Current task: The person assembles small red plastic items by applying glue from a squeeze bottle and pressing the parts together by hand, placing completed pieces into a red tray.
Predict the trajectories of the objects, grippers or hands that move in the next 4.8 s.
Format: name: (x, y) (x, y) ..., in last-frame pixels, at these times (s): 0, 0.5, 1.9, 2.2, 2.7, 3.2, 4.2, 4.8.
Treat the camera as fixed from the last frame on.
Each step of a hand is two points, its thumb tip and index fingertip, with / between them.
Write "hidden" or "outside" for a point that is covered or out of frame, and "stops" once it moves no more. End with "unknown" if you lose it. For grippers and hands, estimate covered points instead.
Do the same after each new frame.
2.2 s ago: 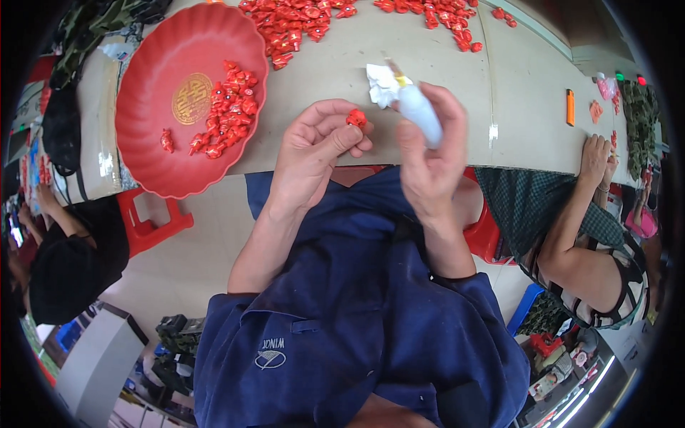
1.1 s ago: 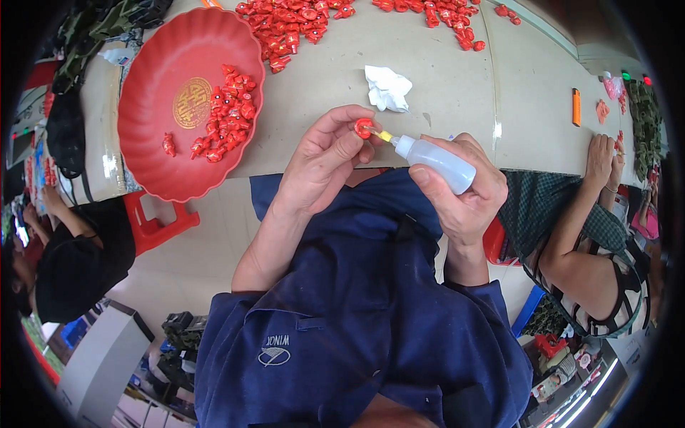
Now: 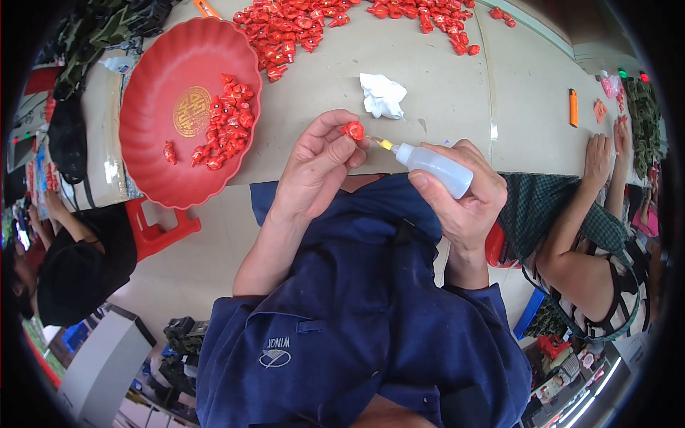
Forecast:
translucent glue squeeze bottle: (434, 168) (436, 163) (429, 82) stops
small red plastic piece with gold markings: (353, 131) (356, 132) (361, 143) (360, 142) (361, 143) (382, 151) (381, 167) (379, 175)
small red plastic cap piece: hidden hidden hidden hidden hidden (410, 149) (391, 160) (388, 170)
left hand: (347, 138)/(353, 116) (348, 138)/(358, 117) (351, 148)/(358, 131) (352, 145)/(360, 129) (352, 148)/(359, 132) (378, 160)/(376, 140) (379, 169)/(378, 156) (376, 179)/(376, 164)

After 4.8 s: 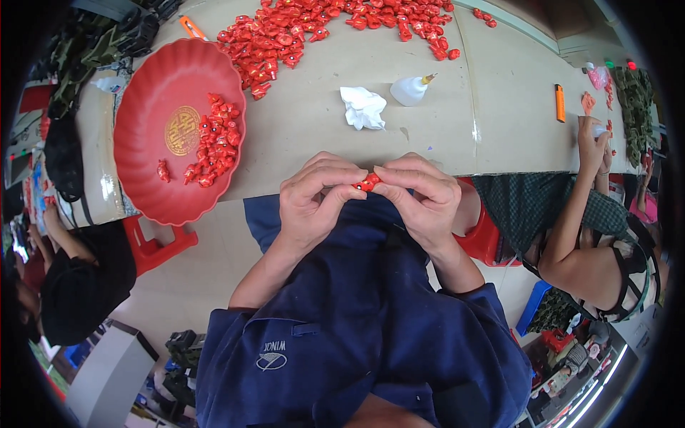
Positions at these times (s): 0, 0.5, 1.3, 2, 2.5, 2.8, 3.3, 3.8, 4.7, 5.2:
small red plastic piece with gold markings: (364, 185) (361, 184) (355, 178) (354, 177) (349, 166) (343, 161) (334, 164) (342, 172) stops
small red plastic cap piece: (372, 180) (369, 179) (364, 173) (363, 172) (360, 163) (355, 160) (346, 163) (352, 172) stops
left hand: (362, 188)/(360, 175) (359, 187)/(358, 174) (353, 182)/(352, 168) (352, 183)/(349, 168) (339, 168)/(347, 160) (328, 160)/(346, 161) (317, 159)/(335, 173) (331, 165)/(342, 176) (336, 173)/(344, 176) (335, 172)/(343, 175)
right hand: (377, 186)/(377, 170) (374, 186)/(374, 170) (371, 176)/(367, 165) (370, 177)/(368, 164) (371, 166)/(366, 154) (365, 164)/(363, 153) (363, 167)/(360, 148) (364, 178)/(356, 162) (365, 186)/(357, 172) (366, 184)/(355, 171)

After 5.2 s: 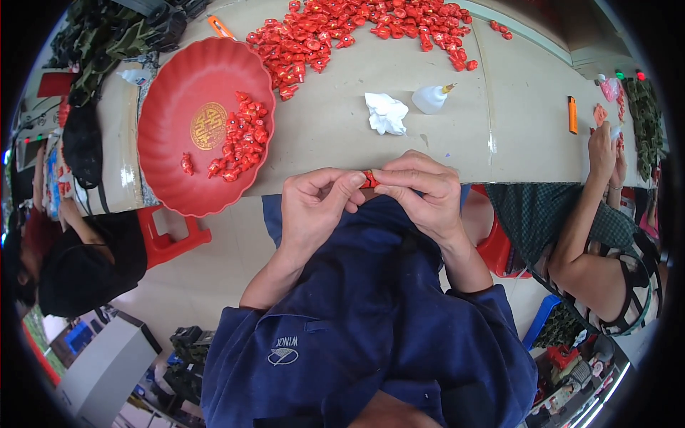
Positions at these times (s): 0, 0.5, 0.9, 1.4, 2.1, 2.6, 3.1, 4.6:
translucent glue squeeze bottle: (430, 98) (430, 98) (430, 98) (430, 98) (433, 148) (436, 188) (427, 185) (431, 182)
small red plastic piece with gold markings: (366, 179) (364, 179) (272, 155) hidden hidden hidden hidden hidden
small red plastic cap piece: (374, 179) (371, 179) (280, 148) hidden hidden hidden hidden hidden
small red plastic piece with gold markings: hidden hidden hidden hidden (379, 163) (359, 161) (357, 158) (356, 153)
left hand: (357, 174)/(365, 178) (355, 175)/(361, 177) (267, 161)/(259, 149) (327, 90)/(320, 72) (383, 171)/(381, 153) (344, 164)/(358, 146) (345, 160)/(355, 144) (345, 160)/(350, 141)
right hand: (386, 187)/(377, 174) (383, 188)/(376, 174) (414, 170)/(416, 152) (426, 114)/(444, 87) (413, 154)/(427, 123) (410, 200)/(427, 162) (410, 196)/(421, 165) (410, 193)/(425, 162)

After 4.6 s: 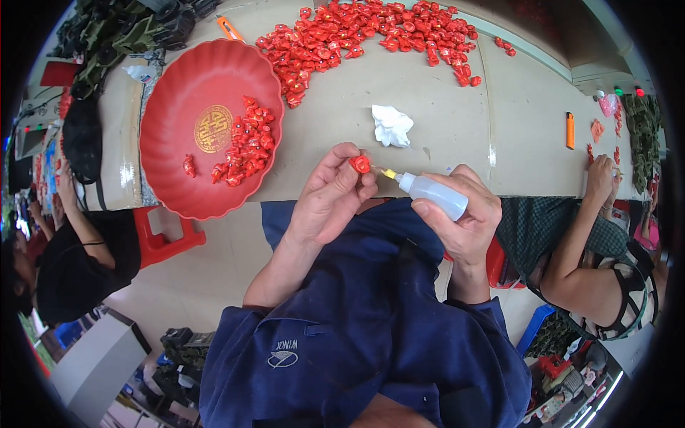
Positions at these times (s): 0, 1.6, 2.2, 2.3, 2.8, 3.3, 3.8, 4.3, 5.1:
translucent glue squeeze bottle: (435, 195) (433, 117) stops
small red plastic piece with gold markings: (361, 164) (368, 171) (381, 174) (385, 177) (393, 182) (392, 185) (391, 195) (385, 190) (383, 196)
small red plastic cap piece: (475, 81) (475, 81) (471, 123) (441, 166) (411, 184) (410, 184) (405, 195) (397, 190) (395, 197)
left hand: (350, 171)/(356, 152) (353, 172)/(364, 158) (371, 174)/(382, 160) (378, 179)/(386, 166) (393, 186)/(394, 168) (389, 190)/(391, 175) (386, 197)/(388, 185) (379, 196)/(381, 181) (378, 200)/(380, 187)
right hand: (413, 204)/(428, 175) (424, 133)/(436, 111) (479, 134)/(475, 122) (453, 175)/(450, 161) (422, 192)/(419, 178) (414, 193)/(413, 175) (405, 199)/(410, 184) (401, 194)/(401, 182) (397, 202)/(401, 187)

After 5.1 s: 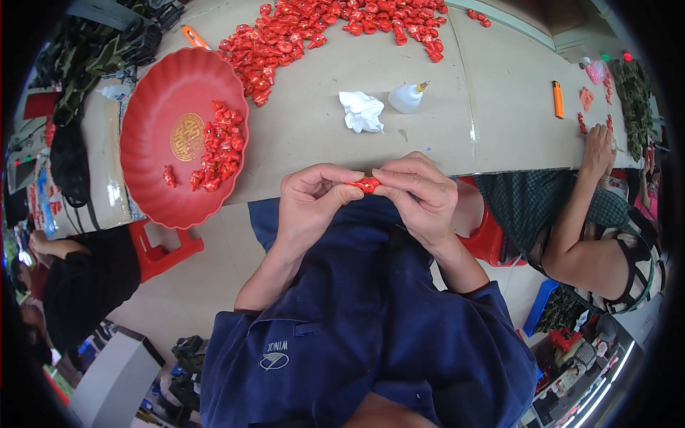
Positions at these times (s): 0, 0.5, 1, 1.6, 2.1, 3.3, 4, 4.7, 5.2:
translucent glue squeeze bottle: (406, 98) (406, 98) (406, 98) (406, 98) (406, 98) (445, 147) (403, 183) (403, 184) (406, 176)
small red plastic piece with gold markings: (361, 185) (361, 185) (359, 182) (359, 180) (260, 157) hidden hidden hidden hidden
small red plastic cap piece: (371, 184) (372, 184) (370, 181) (370, 180) (268, 149) hidden hidden hidden hidden
small red plastic piece with gold markings: hidden hidden hidden hidden hidden (345, 133) (337, 160) (337, 158) (344, 158)
left hand: (356, 189)/(357, 176) (356, 188)/(357, 173) (354, 185)/(355, 172) (354, 184)/(356, 170) (260, 167)/(251, 153) (345, 145)/(343, 119) (337, 166)/(337, 146) (339, 165)/(339, 144) (346, 169)/(342, 146)
right hand: (376, 189)/(378, 174) (376, 187)/(377, 173) (377, 184)/(375, 170) (376, 182)/(375, 168) (415, 150)/(422, 129) (428, 155)/(440, 126) (388, 196)/(397, 160) (386, 196)/(395, 163) (388, 189)/(399, 157)

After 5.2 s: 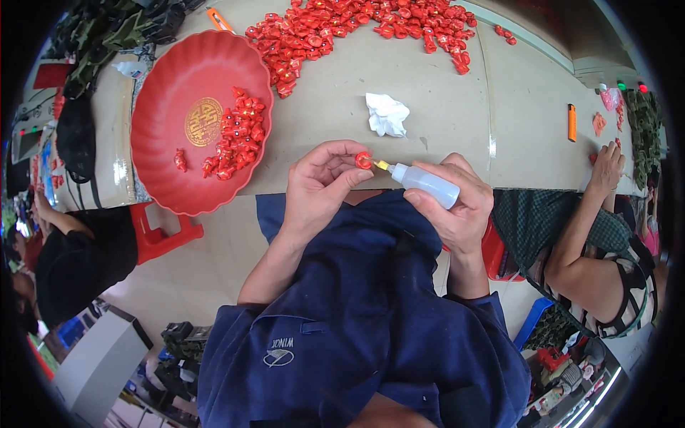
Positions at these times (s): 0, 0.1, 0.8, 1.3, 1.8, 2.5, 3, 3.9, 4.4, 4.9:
translucent glue squeeze bottle: (427, 184) (428, 183) (426, 185) (425, 186) (444, 109) (428, 98) stops
small red plastic piece with gold markings: (364, 159) (363, 160) (356, 154) (354, 154) (359, 159) (367, 164) (380, 169) (391, 180) (388, 187) (388, 187)
small red plastic cap piece: hidden hidden hidden hidden hidden (457, 58) (476, 89) (401, 174) (396, 181) (395, 182)
left hand: (365, 170)/(363, 147) (366, 171)/(363, 148) (361, 166)/(354, 144) (360, 164)/(352, 142) (362, 172)/(358, 149) (368, 175)/(365, 152) (378, 179)/(376, 158) (386, 182)/(390, 167) (381, 188)/(387, 175) (382, 189)/(387, 176)

